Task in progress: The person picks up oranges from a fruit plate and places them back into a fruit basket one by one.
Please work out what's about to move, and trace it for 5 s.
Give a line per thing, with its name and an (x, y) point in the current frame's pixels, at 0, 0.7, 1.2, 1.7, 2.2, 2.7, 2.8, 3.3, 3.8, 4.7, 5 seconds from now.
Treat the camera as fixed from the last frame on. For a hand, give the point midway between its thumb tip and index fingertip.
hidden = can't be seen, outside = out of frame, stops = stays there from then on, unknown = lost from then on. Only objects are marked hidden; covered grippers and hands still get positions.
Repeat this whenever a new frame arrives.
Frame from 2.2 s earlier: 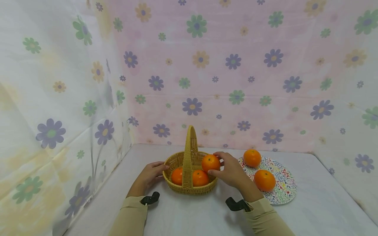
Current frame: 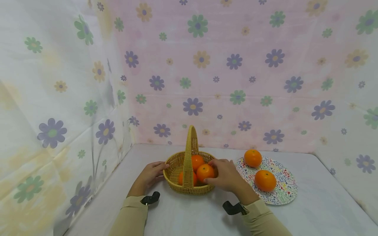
orange: (196, 163) (184, 163) stops
right hand: (202, 173) (199, 175) (199, 175) (199, 175) (201, 174) (206, 172) (207, 173) (228, 169) (248, 163) (259, 168) (261, 168)

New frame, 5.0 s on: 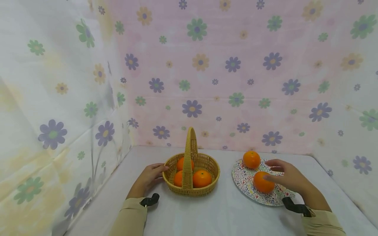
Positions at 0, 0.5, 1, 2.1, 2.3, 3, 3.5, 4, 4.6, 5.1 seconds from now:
orange: (264, 182) (263, 182) (264, 182) (263, 179) (263, 179) (257, 177) (250, 174) (241, 170) (231, 162) (223, 160)
right hand: (260, 170) (257, 178) (257, 180) (257, 176) (257, 176) (251, 174) (245, 173) (236, 168) (225, 161) (217, 156)

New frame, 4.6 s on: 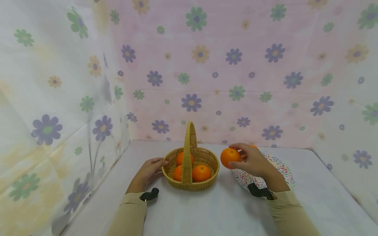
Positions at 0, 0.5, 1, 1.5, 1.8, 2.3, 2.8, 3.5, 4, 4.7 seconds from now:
orange: (231, 158) (223, 155) (220, 152) (215, 153) (212, 155) (209, 159) (208, 162) (208, 164) stops
right hand: (224, 156) (217, 152) (215, 149) (210, 150) (208, 153) (205, 157) (204, 160) stops

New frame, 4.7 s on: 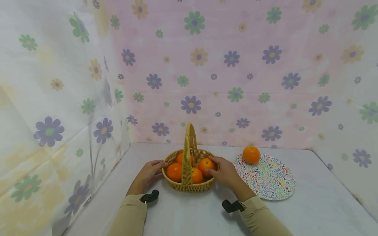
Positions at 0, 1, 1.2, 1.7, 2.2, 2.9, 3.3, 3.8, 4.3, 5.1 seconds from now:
right hand: (204, 164) (204, 163) (205, 163) (212, 157) (224, 151) (240, 149) (245, 148) (250, 149) (251, 150) (250, 153)

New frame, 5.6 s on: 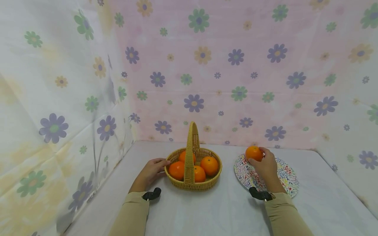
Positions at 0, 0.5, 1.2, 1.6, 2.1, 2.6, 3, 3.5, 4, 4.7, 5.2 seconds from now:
orange: (254, 154) (254, 155) (254, 156) (251, 152) (244, 149) (235, 147) (226, 148) (212, 153) (200, 152) (197, 153) (196, 154)
right hand: (252, 153) (251, 154) (252, 154) (249, 150) (242, 146) (232, 145) (223, 145) (208, 150) (196, 149) (194, 150) (193, 152)

